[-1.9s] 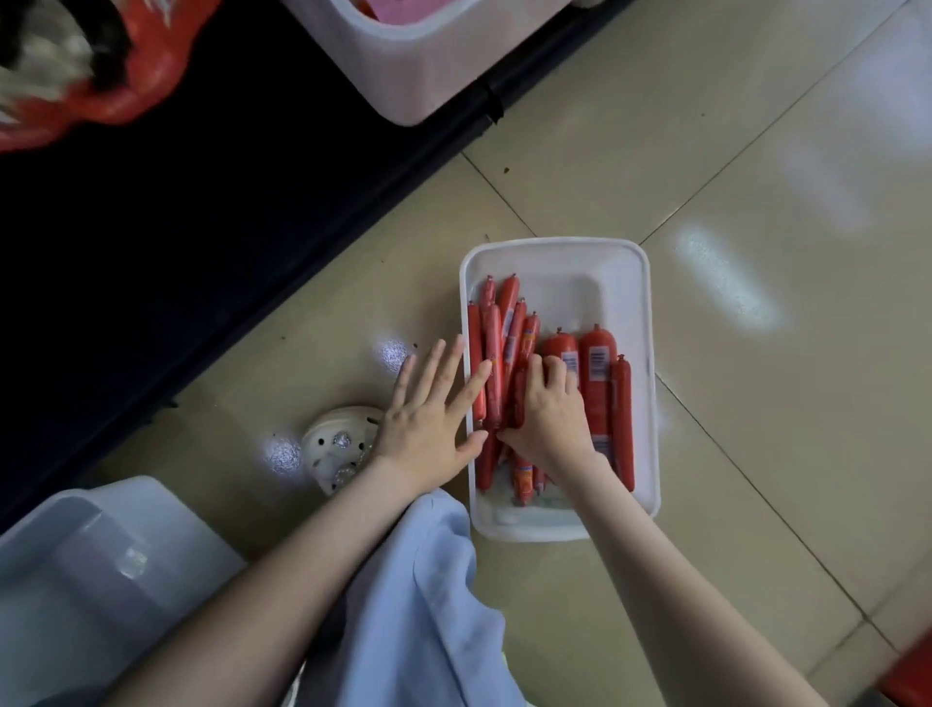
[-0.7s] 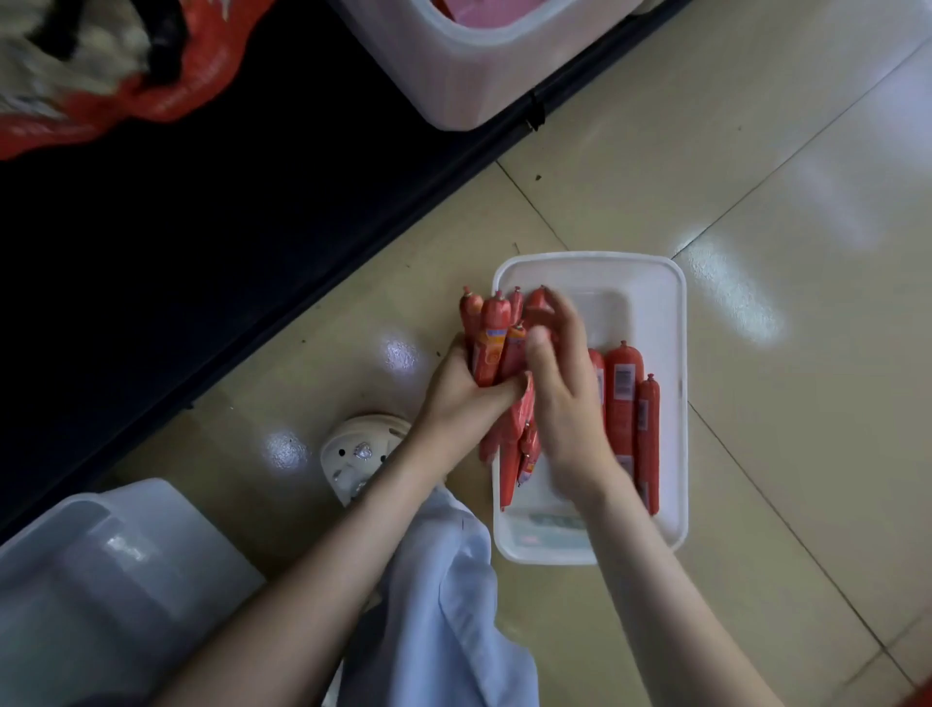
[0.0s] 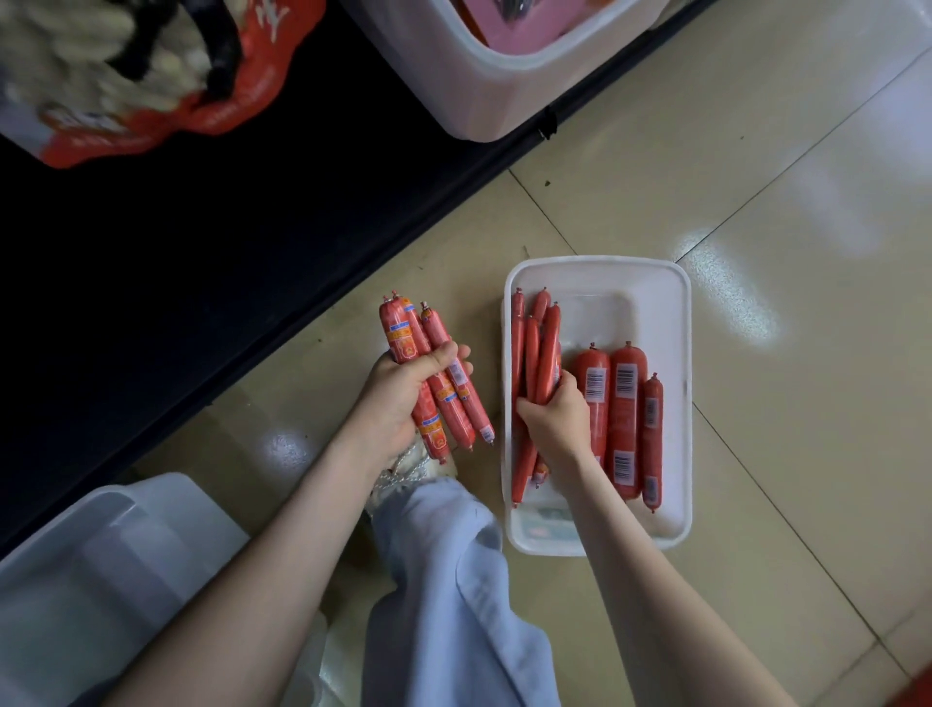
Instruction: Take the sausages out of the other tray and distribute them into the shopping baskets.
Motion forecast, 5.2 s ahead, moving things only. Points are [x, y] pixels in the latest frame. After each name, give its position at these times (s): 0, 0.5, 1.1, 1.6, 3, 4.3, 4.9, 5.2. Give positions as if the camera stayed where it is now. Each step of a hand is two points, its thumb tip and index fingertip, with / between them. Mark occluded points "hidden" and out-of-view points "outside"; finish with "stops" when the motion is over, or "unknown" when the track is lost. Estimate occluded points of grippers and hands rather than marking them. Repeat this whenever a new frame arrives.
bunch of orange-labelled sausages: [434, 379] [352, 505] hidden hidden hidden outside hidden outside
bunch of long thin red sausages: [536, 394] hidden hidden hidden hidden outside stops
left hand: [455, 348]/[453, 344] [427, 409]/[425, 386] unknown
right hand: [522, 402]/[541, 380] [674, 670]/[640, 494] unknown

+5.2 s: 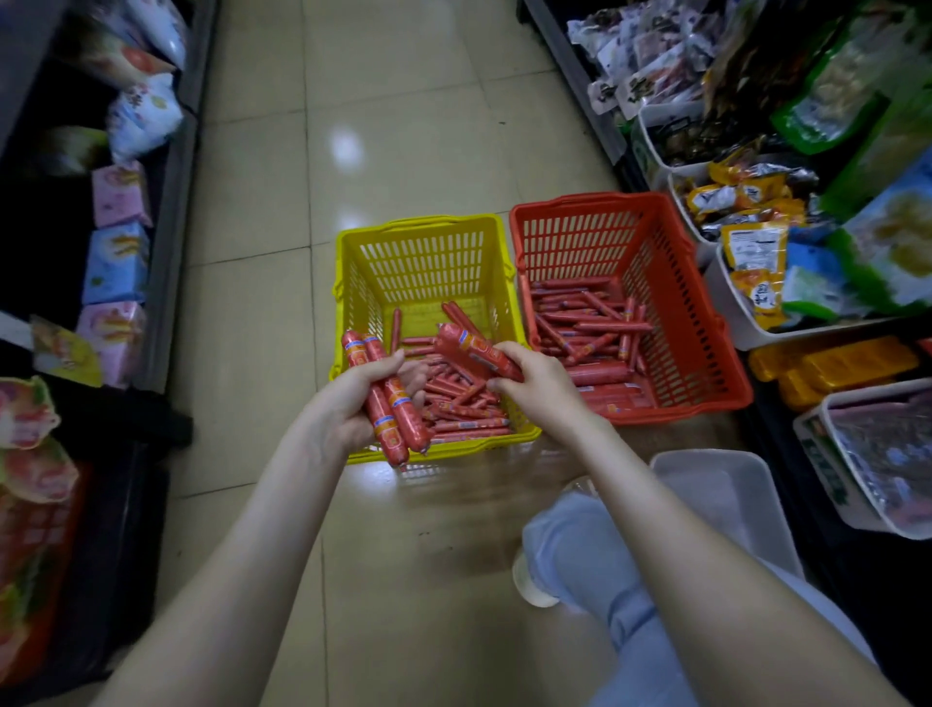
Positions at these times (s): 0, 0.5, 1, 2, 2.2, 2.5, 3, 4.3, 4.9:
bunch of orange-labelled sausages: [386, 398] [466, 371] [528, 346] hidden hidden hidden hidden hidden hidden
left hand: [408, 360]/[421, 370] [476, 332]/[502, 340] [544, 283]/[549, 317] outside outside outside outside outside unknown
right hand: [488, 384]/[486, 354] [473, 373]/[465, 358] [510, 372]/[508, 339] outside outside outside outside outside unknown

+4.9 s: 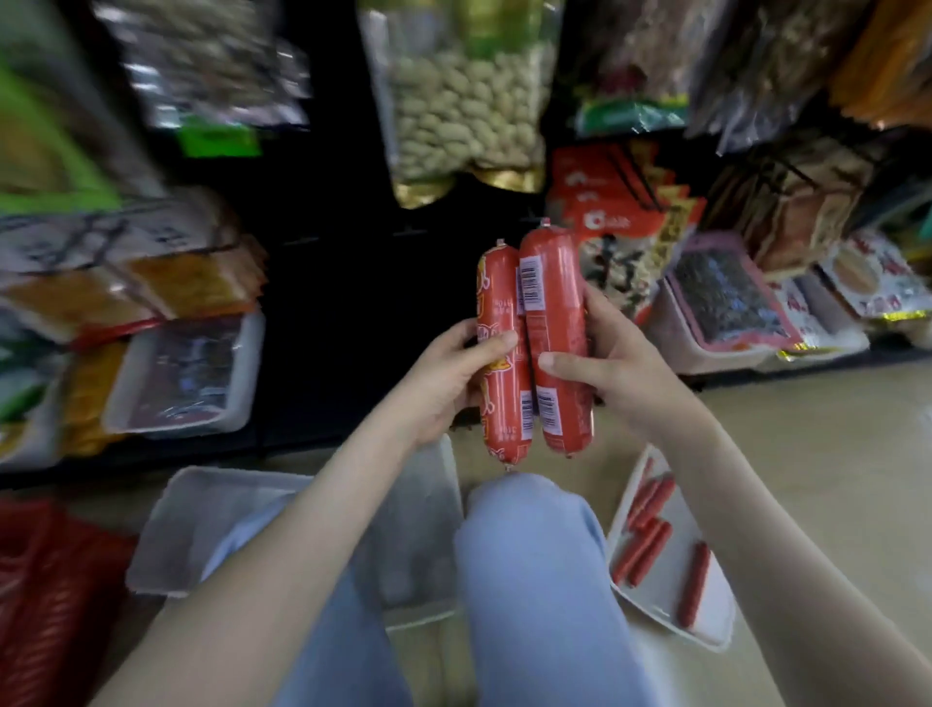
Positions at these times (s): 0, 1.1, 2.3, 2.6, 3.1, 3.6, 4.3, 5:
thick red sausage: [504, 354] outside hidden hidden hidden hidden hidden hidden
thick red sausage: [556, 338] [66, 651] hidden hidden hidden hidden hidden hidden
bunch of three red sausages: [644, 552] [644, 552] [644, 552] [644, 552] [644, 552] [647, 527] [628, 448] [592, 449]
bunch of slim red sausages: [650, 499] [650, 499] [650, 499] [650, 499] [650, 499] [650, 499] [650, 499] [632, 483]
left hand: [525, 339]/[514, 330] outside [441, 328]/[433, 296] [654, 432]/[657, 404] [623, 529]/[640, 506] [613, 505]/[620, 486] [638, 452]/[638, 441] [598, 462]/[598, 449]
right hand: [535, 364]/[539, 287] outside [457, 333]/[451, 295] [710, 450]/[724, 428] [655, 557]/[705, 555] [629, 524]/[668, 510] [640, 439]/[625, 438] [614, 481]/[649, 483]

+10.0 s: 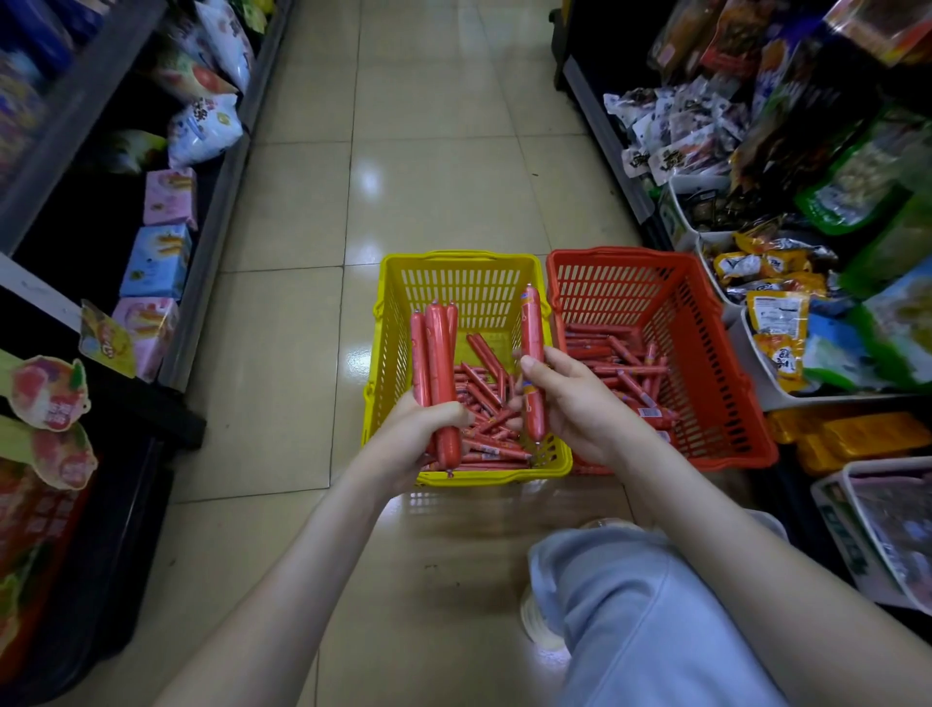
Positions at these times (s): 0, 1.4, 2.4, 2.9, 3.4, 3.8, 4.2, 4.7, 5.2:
bunch of three red sausages: [437, 382] [542, 351] [527, 375] [502, 397] [476, 439] stops
bunch of slim red sausages: [533, 364] [662, 308] hidden hidden hidden hidden hidden hidden hidden
left hand: [476, 427]/[477, 398] [589, 375]/[586, 372] [545, 399]/[546, 390] [532, 402]/[519, 387] [478, 430]/[456, 381] [657, 421]/[653, 383] outside outside outside
right hand: [516, 361]/[508, 357] [648, 318]/[682, 278] [678, 297]/[681, 277] [550, 382]/[526, 342] [530, 431]/[509, 384] [715, 468]/[716, 426] outside outside outside

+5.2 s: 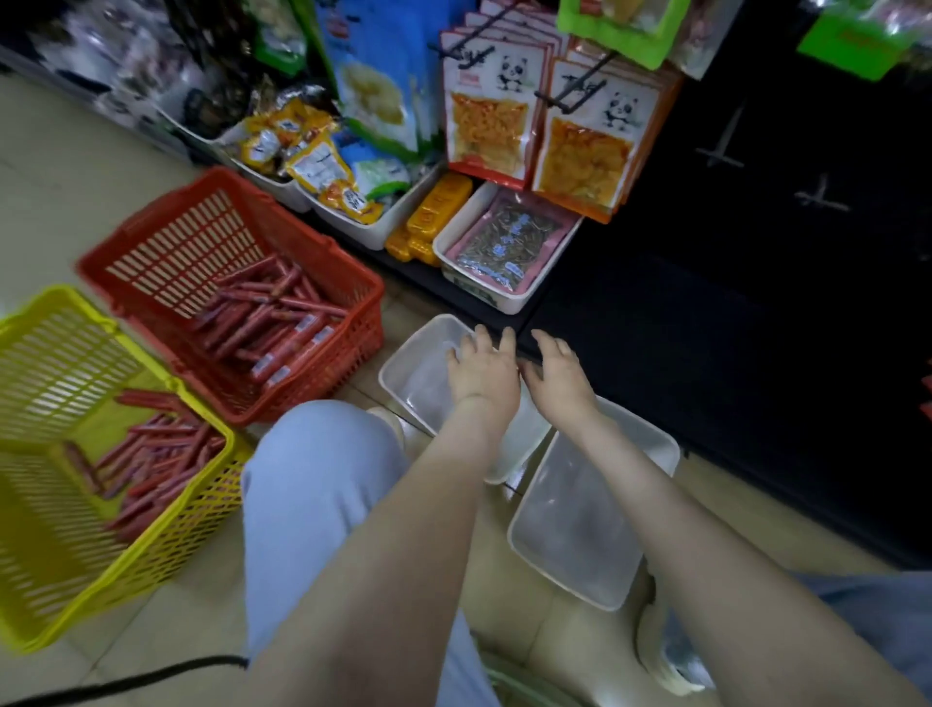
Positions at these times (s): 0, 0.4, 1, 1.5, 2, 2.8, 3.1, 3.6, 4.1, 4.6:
thick red sausage: [288, 346] [288, 346] [288, 346] [288, 346] [302, 341] [640, 411] [608, 458] [603, 455] [543, 474] [530, 489]
left hand: [512, 362]/[504, 320] [293, 302]/[285, 274] [239, 430]/[219, 398] [249, 373]/[220, 348] [251, 351]/[224, 315] [590, 363]/[616, 338] [558, 428]/[570, 396] [545, 439]/[558, 401] [528, 479]/[540, 428] [529, 481]/[538, 427]
right hand: [524, 358]/[536, 328] [347, 311]/[347, 267] [286, 390]/[296, 363] [319, 362]/[276, 334] [307, 348]/[297, 326] [636, 442]/[647, 425] [611, 465]/[613, 447] [603, 472]/[603, 448] [540, 483]/[566, 455] [520, 481]/[552, 446]

